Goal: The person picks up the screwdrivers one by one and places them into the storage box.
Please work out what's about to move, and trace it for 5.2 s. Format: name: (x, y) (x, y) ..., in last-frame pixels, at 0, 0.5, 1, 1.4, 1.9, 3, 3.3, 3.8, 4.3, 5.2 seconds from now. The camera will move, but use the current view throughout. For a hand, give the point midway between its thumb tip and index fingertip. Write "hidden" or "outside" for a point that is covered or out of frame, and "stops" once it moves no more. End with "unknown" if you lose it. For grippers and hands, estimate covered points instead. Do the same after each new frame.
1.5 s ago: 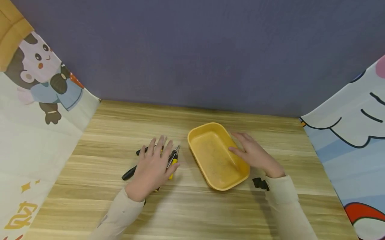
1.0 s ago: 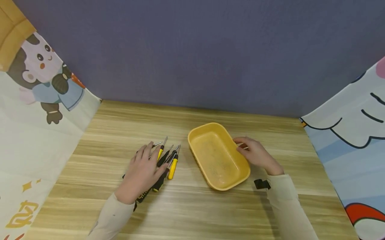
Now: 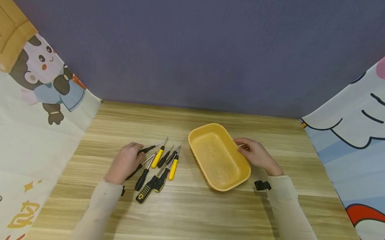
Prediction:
small black screwdriver: (149, 148) (150, 147) (149, 146) (151, 145) (165, 146) (213, 140) (219, 141) (223, 145) (227, 156) (222, 156)
left hand: (143, 151) (148, 150) (147, 151) (150, 151) (164, 152) (215, 144) (221, 145) (222, 151) (224, 154) (203, 146)

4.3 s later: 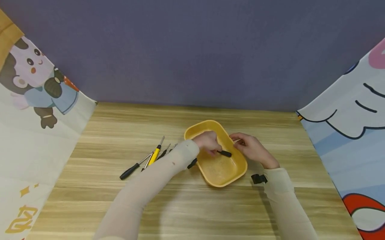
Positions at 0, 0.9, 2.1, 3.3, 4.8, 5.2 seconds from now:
black-handled screwdriver: (134, 168) (134, 168) (134, 168) (134, 166) (176, 145) (201, 140)
left hand: (219, 151) (198, 143) (139, 160) (136, 168) (178, 148) (204, 140)

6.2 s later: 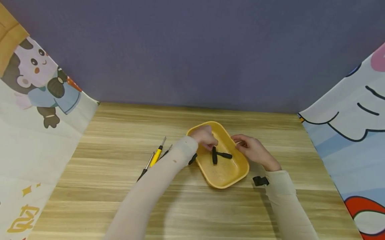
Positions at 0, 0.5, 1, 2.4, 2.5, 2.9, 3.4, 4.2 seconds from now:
black-handled screwdriver: (214, 151) (210, 152) (209, 157) stops
black-handled screwdriver: (144, 171) (144, 171) (144, 171) (144, 171) (144, 171) (137, 182) (138, 181) (155, 167)
left hand: (216, 144) (213, 148) (195, 144) (151, 162) (151, 163) (146, 171) (144, 177) (160, 162)

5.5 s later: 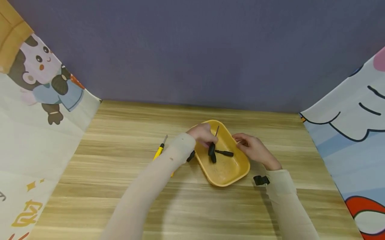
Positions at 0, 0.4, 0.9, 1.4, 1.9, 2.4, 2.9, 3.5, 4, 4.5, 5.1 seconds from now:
black-handled screwdriver: (213, 144) (212, 145) (206, 153) stops
yellow-handled screwdriver: (159, 151) (159, 151) (159, 151) (159, 151) (159, 151) (159, 151) (159, 150) (159, 150) (160, 148) (175, 139) (213, 138)
left hand: (216, 141) (216, 140) (214, 140) (203, 139) (176, 143) (165, 148) (160, 152) (160, 154) (160, 151) (178, 139) (215, 141)

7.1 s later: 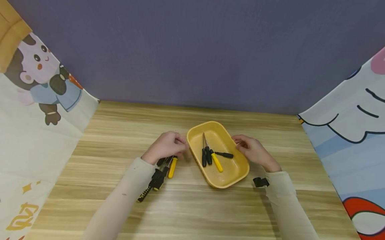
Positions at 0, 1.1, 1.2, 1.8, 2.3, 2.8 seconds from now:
left hand: (188, 147) (153, 173) (152, 177) (153, 184) (154, 186) (155, 179)

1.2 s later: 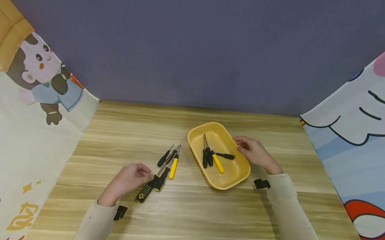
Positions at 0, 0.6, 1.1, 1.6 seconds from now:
left hand: (153, 177) (154, 185) (155, 186) (155, 180)

